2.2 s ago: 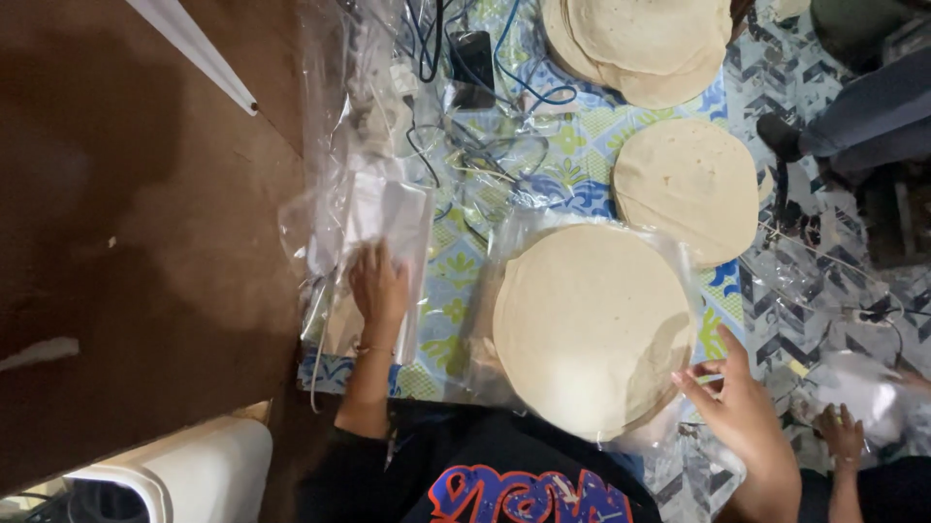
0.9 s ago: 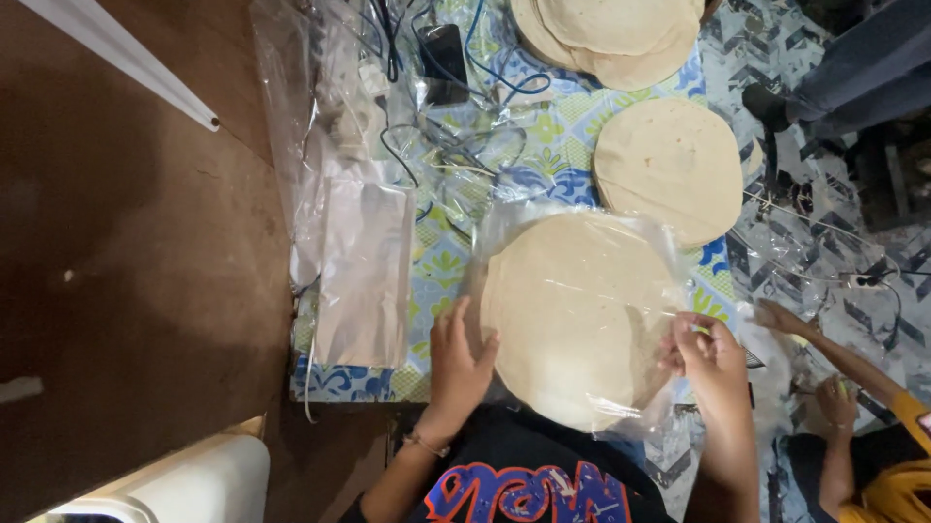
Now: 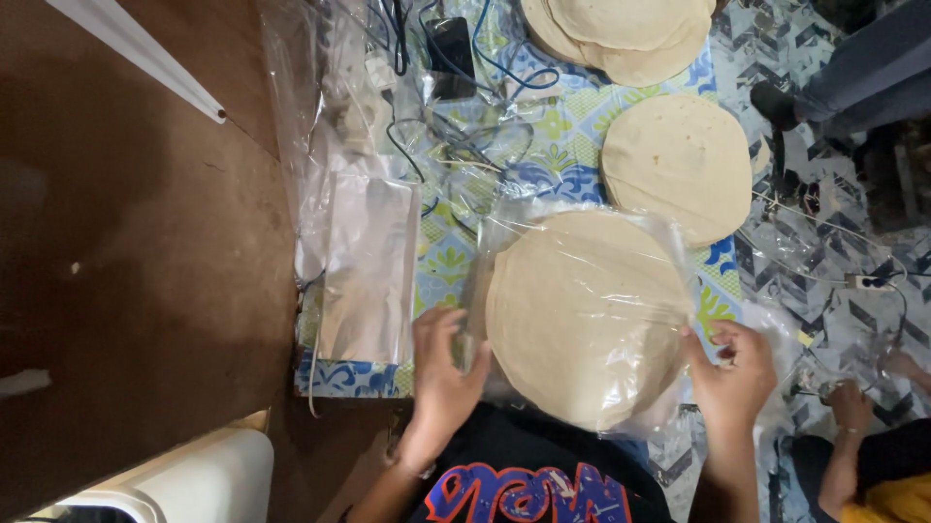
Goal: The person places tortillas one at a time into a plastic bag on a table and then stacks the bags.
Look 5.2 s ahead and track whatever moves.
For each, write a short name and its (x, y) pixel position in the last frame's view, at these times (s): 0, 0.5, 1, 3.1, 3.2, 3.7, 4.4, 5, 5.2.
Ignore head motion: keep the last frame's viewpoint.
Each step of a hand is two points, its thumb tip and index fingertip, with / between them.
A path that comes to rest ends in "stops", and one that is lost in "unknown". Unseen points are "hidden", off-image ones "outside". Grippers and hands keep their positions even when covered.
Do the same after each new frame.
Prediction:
clear plastic sheet: (585, 323) (580, 314) (586, 321) (541, 297) (541, 297) hidden hidden hidden hidden
tortilla with a large brown spot: (676, 169) (676, 169) (676, 169) (694, 423) (658, 377) (585, 318) (587, 320) (566, 325) (566, 325)
left hand: (490, 349)/(465, 314) (573, 358)/(550, 300) (543, 288)/(513, 244) (593, 441)/(603, 342) (567, 366)/(575, 341) (503, 314)/(488, 282) (512, 339)/(511, 298) (480, 330)/(460, 293) (389, 297)/(355, 275)
right hand: (688, 331)/(716, 327) (651, 227)/(657, 201) (636, 284)/(654, 255) (911, 308)/(906, 302) (771, 288)/(772, 283) (677, 299)/(682, 293) (666, 341)/(682, 319) (667, 348)/(705, 321) (691, 334)/(721, 314)

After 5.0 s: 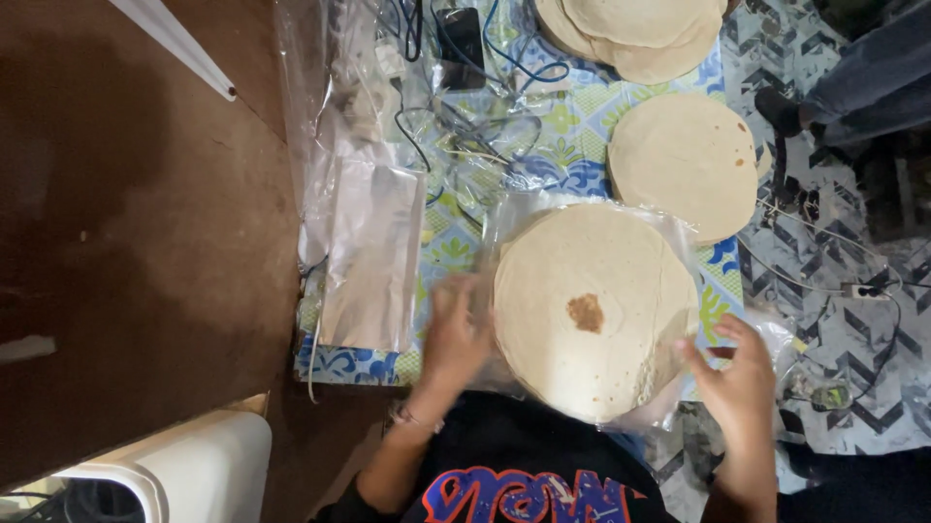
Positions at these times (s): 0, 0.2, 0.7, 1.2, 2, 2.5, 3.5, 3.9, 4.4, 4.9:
clear plastic sheet: hidden (375, 257) (374, 263) (376, 264) (360, 232) (526, 296) (562, 305) (552, 309) (541, 318) (550, 310)
clear plastic sheet: hidden hidden hidden hidden (362, 231) (530, 294) (555, 305) (546, 310) (529, 319) (524, 312)
left hand: (496, 315)/(477, 277) (403, 277)/(371, 252) (390, 289)/(354, 273) (371, 288)/(367, 279) (299, 224)/(299, 208) (413, 310)/(411, 284) (570, 367)/(553, 334) (580, 376)/(565, 331) (567, 387)/(558, 357) (533, 363)/(538, 353)
right hand: (681, 346)/(722, 322) (708, 334)/(740, 315) (690, 329)/(703, 317) (679, 327)/(686, 316) (666, 328)/(670, 314) (558, 373)/(546, 324) (580, 326)/(583, 334) (577, 346)/(582, 351) (571, 364)/(590, 367) (558, 363)/(556, 352)

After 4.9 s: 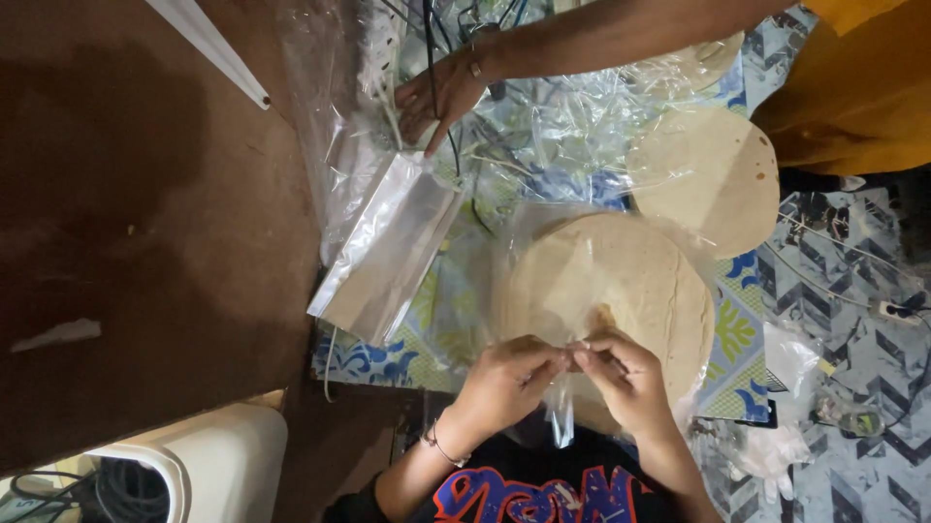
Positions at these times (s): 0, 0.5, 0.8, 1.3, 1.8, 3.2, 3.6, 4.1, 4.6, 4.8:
clear plastic sheet: (575, 312) (617, 323) (617, 325) (622, 325) (616, 325) (618, 347) stops
clear plastic sheet: (545, 312) (351, 264) (363, 207) (399, 227) (399, 227) (399, 227) hidden hidden hidden hidden
crinkled clear plastic sheet: (582, 116) (582, 116) (582, 116) (582, 116) (582, 116) (582, 116) (604, 119) (549, 108) (517, 120) (537, 123)
left hand: (553, 364)/(560, 354) (264, 267)/(271, 257) (350, 244)/(359, 209) (579, 334)/(528, 264) (528, 300)/(513, 272) (500, 301)/(488, 277) (588, 153)/(540, 113) (547, 81)/(549, 72) (585, 124)/(544, 83) (667, 188)/(676, 174)
right hand: (577, 367)/(576, 355) (748, 340)/(742, 337) (763, 348)/(728, 342) (778, 424)/(757, 430) (723, 328)/(717, 333) (745, 312)/(761, 291) (754, 263)/(760, 267) (759, 268)/(786, 271) (716, 266)/(773, 262) (723, 273)/(768, 263)

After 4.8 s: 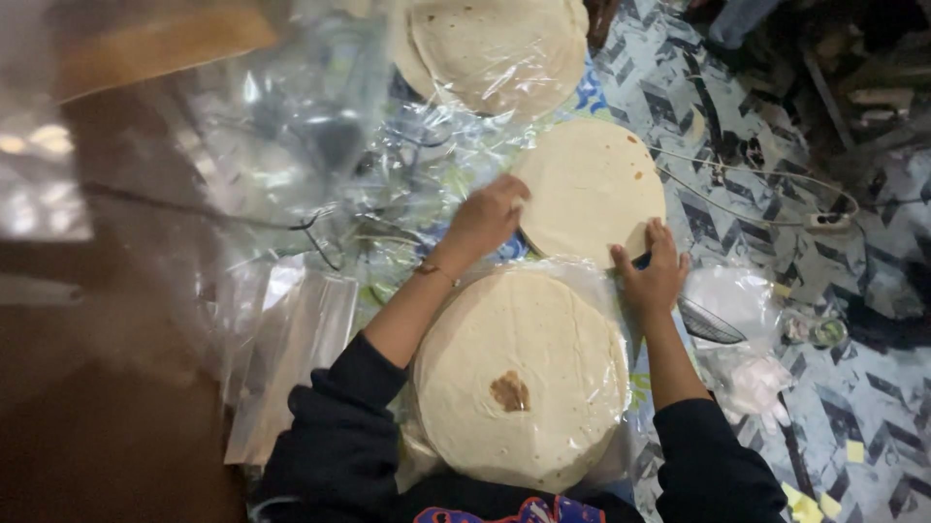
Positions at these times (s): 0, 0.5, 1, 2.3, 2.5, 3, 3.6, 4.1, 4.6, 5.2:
tortilla with small brown speckles: (588, 192) (588, 192) (588, 192) (588, 192) (588, 192) (605, 198) (597, 196) (565, 196) (574, 199) (592, 96)
left hand: (517, 201)/(520, 184) (539, 250)/(552, 242) (565, 254)/(562, 255) (648, 250)/(661, 250) (652, 250)/(662, 253) (654, 251)/(652, 238) (637, 236)/(626, 220) (558, 173)/(553, 174) (605, 208)/(589, 198) (583, 69)/(569, 18)
right hand: (613, 250)/(652, 222) (643, 251)/(670, 235) (670, 258)/(674, 248) (671, 270)/(671, 252) (672, 268)/(671, 255) (667, 269)/(668, 248) (640, 269)/(635, 240) (627, 257)/(640, 229) (615, 260)/(627, 231) (627, 252)/(637, 229)

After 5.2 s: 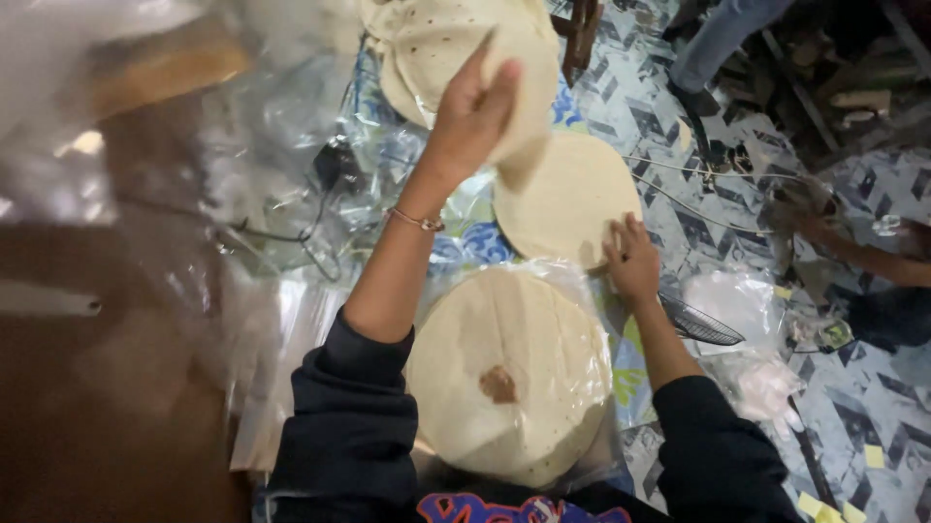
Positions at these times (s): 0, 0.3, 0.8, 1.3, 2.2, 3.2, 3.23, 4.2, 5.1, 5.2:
tortilla with small brown speckles: (516, 94) (606, 356) (530, 494) (494, 367) (497, 376) stops
crinkled clear plastic sheet: (393, 182) (393, 182) (393, 182) (393, 182) (393, 182) (481, 302) (519, 315) (495, 377) (490, 381) (487, 386)
left hand: (518, 74)/(504, 32) (550, 438)/(574, 367) (442, 476)/(445, 453) (410, 393)/(389, 342) (400, 315)/(396, 289) (346, 337)/(360, 332) (353, 343)/(368, 338) (400, 401)/(402, 393) (390, 402)/(386, 397) (377, 420)/(369, 401)
right hand: (605, 244)/(613, 221) (636, 311)/(622, 285) (634, 467)/(618, 437) (573, 353)/(580, 350) (604, 369)/(631, 328) (532, 376)/(558, 297) (538, 389)/(549, 306) (597, 388)/(612, 407) (598, 405)/(599, 401) (606, 417)/(596, 395)

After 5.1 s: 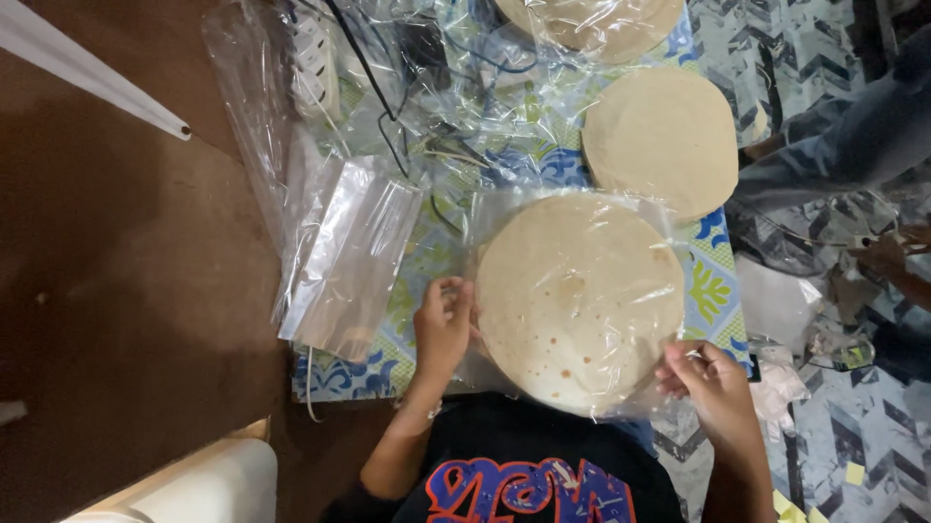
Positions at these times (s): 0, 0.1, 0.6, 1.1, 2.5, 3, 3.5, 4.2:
plain pale tortilla: (660, 144) (660, 144) (660, 144) (660, 144) (689, 141) (904, 205) (710, 446) (562, 286)
left hand: (475, 291)/(466, 287) (461, 302)/(449, 286) (475, 364)/(455, 317) (568, 287)/(532, 233) (440, 224)/(443, 205) (430, 220)/(437, 212) (588, 422)/(606, 406) (489, 304)/(472, 276)
right hand: (672, 355)/(668, 354) (682, 366)/(670, 347) (674, 407)/(691, 357) (592, 263)/(624, 220) (742, 158)/(749, 154) outside outside/(930, 258) (662, 291)/(689, 262)

